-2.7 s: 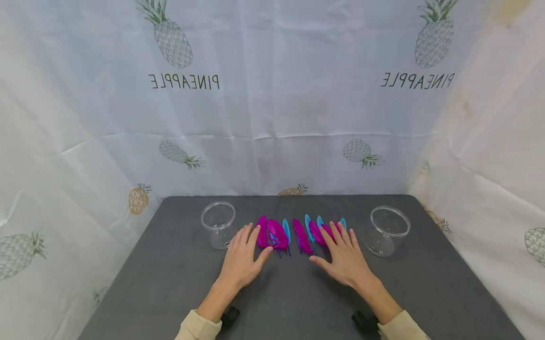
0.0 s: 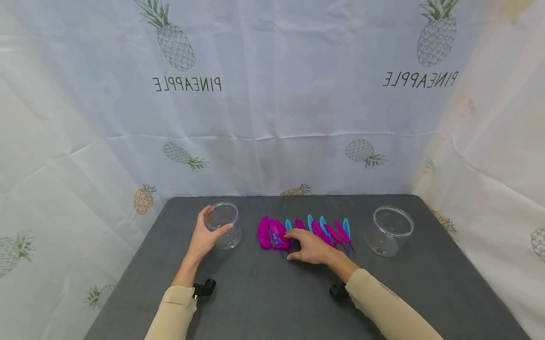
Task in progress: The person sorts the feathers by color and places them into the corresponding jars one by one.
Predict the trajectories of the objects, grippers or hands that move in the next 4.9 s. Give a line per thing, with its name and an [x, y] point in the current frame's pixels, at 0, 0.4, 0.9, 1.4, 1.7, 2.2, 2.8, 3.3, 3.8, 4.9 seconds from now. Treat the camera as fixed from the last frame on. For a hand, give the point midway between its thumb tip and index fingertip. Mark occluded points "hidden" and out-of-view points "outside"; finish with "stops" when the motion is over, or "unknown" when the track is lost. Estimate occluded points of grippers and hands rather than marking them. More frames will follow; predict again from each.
clear plastic jar: [224, 226] [224, 226] [227, 227] [228, 230] [230, 231] [231, 232] [232, 235] stops
ragged magenta feather: [280, 234] [279, 233] [279, 232] [280, 227] [280, 223] [278, 216] [272, 211] [267, 206] [253, 205] [235, 218]
left hand: [217, 217] [217, 217] [220, 219] [222, 221] [224, 222] [225, 224] stops
right hand: [285, 250] [283, 251] [281, 245] [283, 231] [286, 223] [287, 213] [283, 203] [277, 199] [263, 196] [240, 209]

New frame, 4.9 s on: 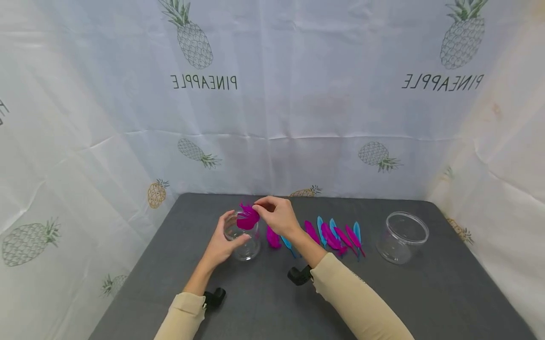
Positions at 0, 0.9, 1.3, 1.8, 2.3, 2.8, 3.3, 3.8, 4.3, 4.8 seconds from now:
ragged magenta feather: [248, 217] [244, 230] [243, 231] [250, 247] stops
right hand: [253, 208] [245, 222] [241, 227] [240, 226] [247, 222] [260, 224] [268, 230] [270, 239] [271, 245] [271, 246]

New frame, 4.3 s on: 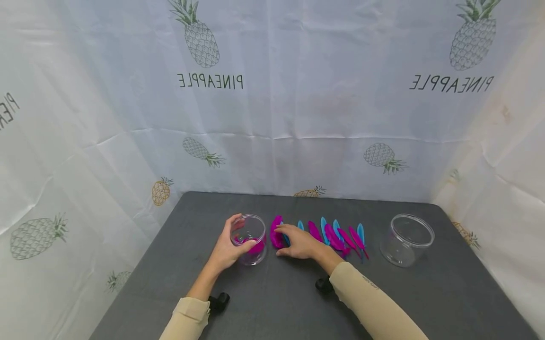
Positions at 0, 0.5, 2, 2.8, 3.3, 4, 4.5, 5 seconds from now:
magenta feather: [277, 232] [275, 233] [278, 223] [273, 215] [267, 210] [255, 211] [253, 220] [252, 224]
right hand: [275, 244] [274, 246] [277, 218] [273, 208] [267, 203] [253, 207] [249, 217] [248, 224]

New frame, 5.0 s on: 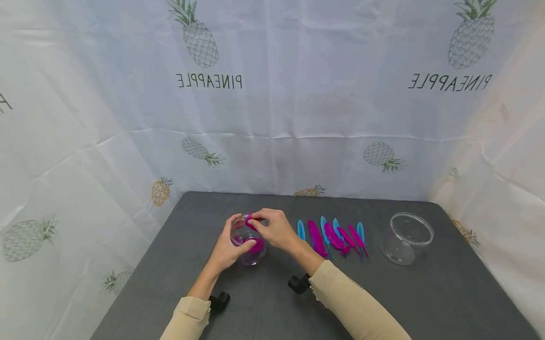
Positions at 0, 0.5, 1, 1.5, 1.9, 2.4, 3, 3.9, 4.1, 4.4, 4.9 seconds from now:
clear plastic jar: [249, 240] [249, 240] [248, 240] [249, 240] [250, 239] [249, 239] [249, 239] [253, 240] [254, 241] [258, 242] [260, 242]
magenta feather: [251, 224] [252, 232] [256, 244] hidden hidden hidden hidden hidden hidden hidden hidden
left hand: [246, 230] [246, 230] [246, 230] [245, 231] [246, 231] [245, 230] [246, 229] [249, 230] [251, 231] [257, 233] [258, 233]
right hand: [247, 224] [247, 227] [248, 226] [256, 223] [267, 225] [288, 229] [306, 240] [324, 253] [323, 253] [321, 253] [319, 256]

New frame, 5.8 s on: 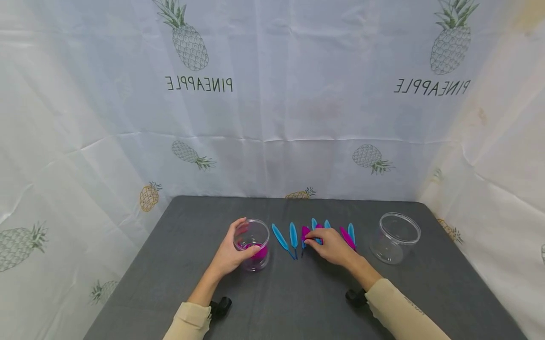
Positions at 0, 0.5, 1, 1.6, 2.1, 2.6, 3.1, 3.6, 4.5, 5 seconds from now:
magenta feather: [307, 234] [305, 233] [305, 231] [298, 224] [286, 217] [271, 214] [260, 222] [256, 229] [258, 246] hidden
right hand: [306, 245] [306, 236] [304, 227] [300, 216] [289, 209] [275, 208] [260, 216] [254, 224] [247, 231] [254, 230]

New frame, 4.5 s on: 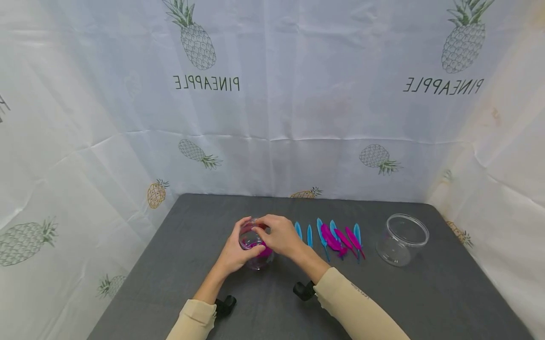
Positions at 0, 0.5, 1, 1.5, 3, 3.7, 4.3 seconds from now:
right hand: [252, 230] [260, 229] [274, 231] [291, 237] [342, 247] [342, 253] [341, 256]

